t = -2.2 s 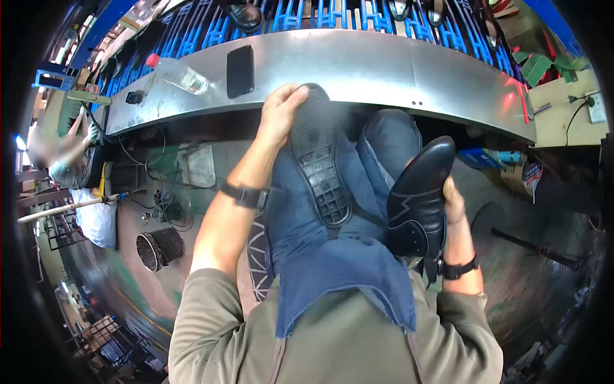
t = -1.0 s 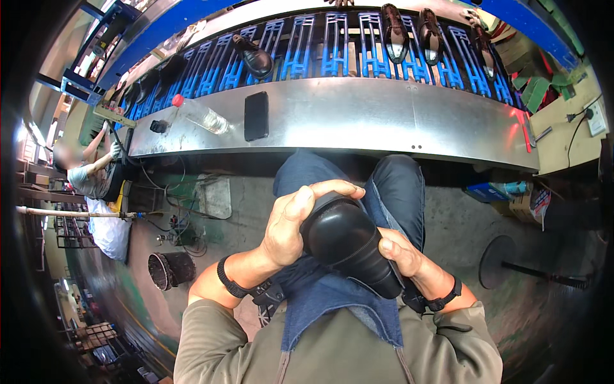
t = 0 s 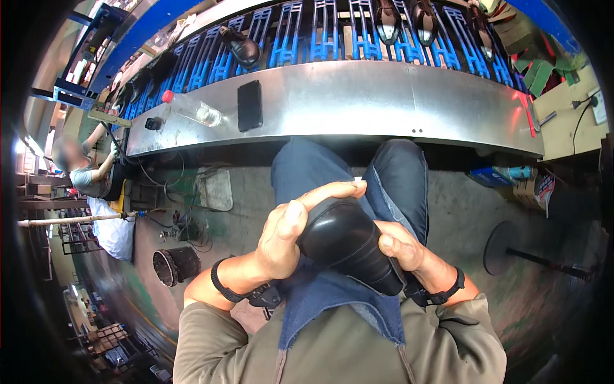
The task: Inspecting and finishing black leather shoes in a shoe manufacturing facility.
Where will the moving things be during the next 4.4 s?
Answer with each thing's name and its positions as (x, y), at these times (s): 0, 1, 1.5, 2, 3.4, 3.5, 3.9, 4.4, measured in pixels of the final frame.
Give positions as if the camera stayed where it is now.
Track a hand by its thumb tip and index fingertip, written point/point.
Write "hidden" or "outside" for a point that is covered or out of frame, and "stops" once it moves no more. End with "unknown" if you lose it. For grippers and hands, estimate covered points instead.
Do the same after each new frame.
black leather shoe upper without laces: (349, 246) (402, 213) (396, 213) (307, 198) (333, 236) (332, 232) (331, 234) (344, 194)
black rubber sole: (324, 204) (376, 189) (372, 190) (338, 174) (352, 204) (351, 196) (347, 200) (373, 181)
left hand: (293, 198)/(351, 186) (384, 222)/(376, 155) (378, 224)/(366, 156) (290, 185)/(313, 155) (321, 172)/(314, 132) (319, 172)/(314, 132) (312, 160)/(320, 145) (325, 146)/(345, 152)
right hand: (381, 234)/(346, 230) (428, 187)/(382, 190) (426, 185)/(377, 185) (325, 242)/(345, 223) (335, 225)/(336, 161) (350, 222)/(338, 161) (338, 222)/(350, 175) (360, 249)/(331, 251)

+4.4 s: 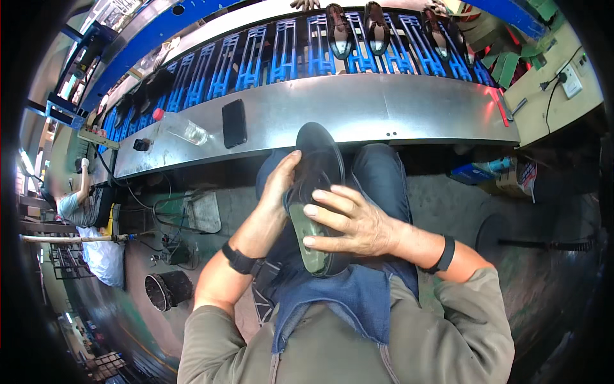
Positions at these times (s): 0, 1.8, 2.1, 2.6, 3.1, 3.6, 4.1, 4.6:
black leather shoe upper without laces: (317, 192) (329, 150) (340, 212) (319, 199) (379, 202) (383, 192) (346, 137) (235, 68)
black rubber sole: (342, 178) (334, 167) (341, 222) (307, 174) (388, 180) (386, 176) (369, 141) (237, 72)
black laced leather shoe upper: (338, 32) (338, 32) (338, 32) (338, 32) (338, 32) (338, 32) (338, 32) (315, 29)
left hand: (297, 152)/(316, 157) (335, 166)/(314, 136) (345, 246)/(332, 199) (306, 180)/(313, 167) (345, 231)/(338, 193) (362, 221)/(368, 179) (344, 145)/(336, 124) (243, 71)/(224, 65)
right hand: (336, 241)/(306, 240) (334, 134)/(330, 131) (327, 182)/(322, 184) (315, 167)/(324, 146) (429, 173)/(411, 172) (414, 165)/(398, 172) (390, 96)/(376, 105) (315, 42)/(334, 36)

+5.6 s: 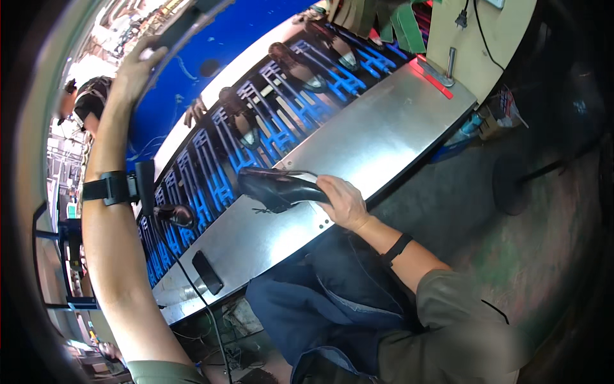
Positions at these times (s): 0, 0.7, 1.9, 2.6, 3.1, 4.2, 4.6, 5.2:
black laced leather shoe upper: (280, 189) (262, 246) outside outside outside (266, 379) outside (241, 372)
black rubber sole: (180, 27) (279, 325) (248, 355) (259, 344) (262, 342) (282, 328) (292, 328) (232, 291)
left hand: (163, 47)/(159, 39) (331, 348)/(321, 346) (220, 353)/(252, 334) (226, 361)/(256, 340) (230, 359)/(260, 338) (304, 363)/(251, 327) (315, 351)/(267, 319) (269, 341)/(242, 306)
right hand: (321, 203)/(320, 181) (282, 210)/(274, 190) (304, 358)/(296, 339) (311, 349)/(302, 335) (312, 347)/(302, 334) (332, 322)/(314, 317) (311, 329)/(307, 328) (297, 329)/(292, 311)

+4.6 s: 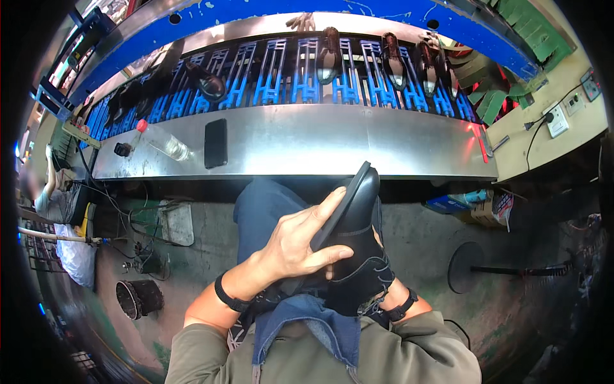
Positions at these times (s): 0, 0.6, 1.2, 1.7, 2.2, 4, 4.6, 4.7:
black laced leather shoe upper: (357, 245) (307, 222) (274, 251) (282, 248) (275, 225) (312, 208) (354, 254) (347, 253)
black rubber sole: (334, 221) (298, 154) (310, 239) (308, 236) (291, 290) (319, 234) (351, 308) (321, 289)
left hand: (347, 254)/(339, 189) (322, 215)/(297, 172) (249, 207)/(289, 203) (255, 205)/(291, 213) (273, 215)/(280, 202) (318, 244)/(324, 201) (327, 257)/(328, 201) (316, 255)/(302, 188)
right hand: (345, 233)/(330, 236) (337, 225)/(323, 212) (291, 208)/(283, 180) (318, 278)/(318, 243) (271, 250)/(248, 204) (329, 238)/(310, 217) (403, 200)/(382, 174) (364, 182)/(345, 174)

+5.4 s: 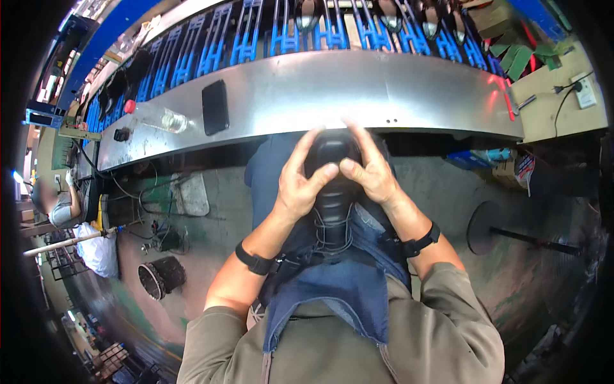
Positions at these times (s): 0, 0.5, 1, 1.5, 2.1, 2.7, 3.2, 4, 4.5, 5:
black laced leather shoe upper: (334, 192) (318, 188) (345, 202) (371, 228) (300, 88) (223, 54) (203, 38) stops
black rubber sole: (333, 132) (307, 129) (364, 174) (385, 200) (328, 73) (232, 56) (211, 41) stops
black laced leather shoe upper: (307, 13) (307, 13) (307, 13) (307, 13) (307, 13) (316, 27) (370, 92) (369, 86) (381, 74) (415, 199)
black rubber sole: hidden hidden hidden hidden hidden hidden hidden (329, 85) (278, 196) (283, 189)
left hand: (334, 167)/(317, 129) (318, 178)/(298, 153) (301, 194)/(321, 197) (336, 240)/(378, 189) (270, 89)/(281, 65) (236, 53)/(222, 36) outside unknown
right hand: (340, 165)/(343, 120) (333, 188)/(335, 170) (423, 204)/(404, 184) (409, 190)/(396, 189) (357, 29)/(347, 44) (306, 16)/(314, 1) (402, 126)/(417, 98) (401, 113)/(408, 90) (403, 111)/(411, 86) (409, 145)/(412, 121)

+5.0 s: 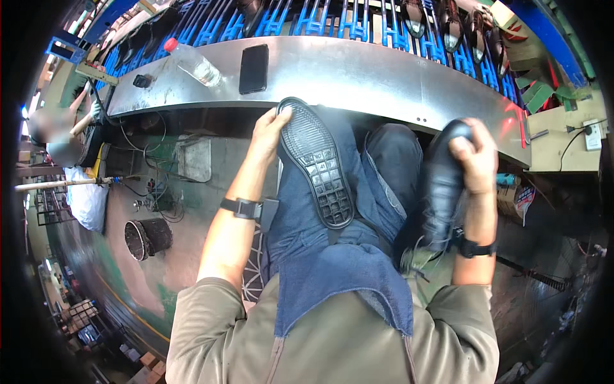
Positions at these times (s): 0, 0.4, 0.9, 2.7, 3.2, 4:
black laced leather shoe upper: (436, 197) (413, 201) (406, 224) (416, 217) (418, 207) (399, 168)
black rubber sole: (316, 163) (312, 161) (366, 166) (360, 170) (376, 150) (363, 128)
left hand: (288, 110)/(293, 109) (270, 103)/(305, 92) (326, 134)/(384, 142) (386, 218)/(370, 138) (390, 199)/(362, 114) (404, 188)/(357, 105)
right hand: (451, 142)/(455, 124) (433, 211)/(401, 202) (404, 211)/(370, 188) (404, 208)/(374, 196) (407, 196)/(374, 182) (419, 161)/(380, 158)

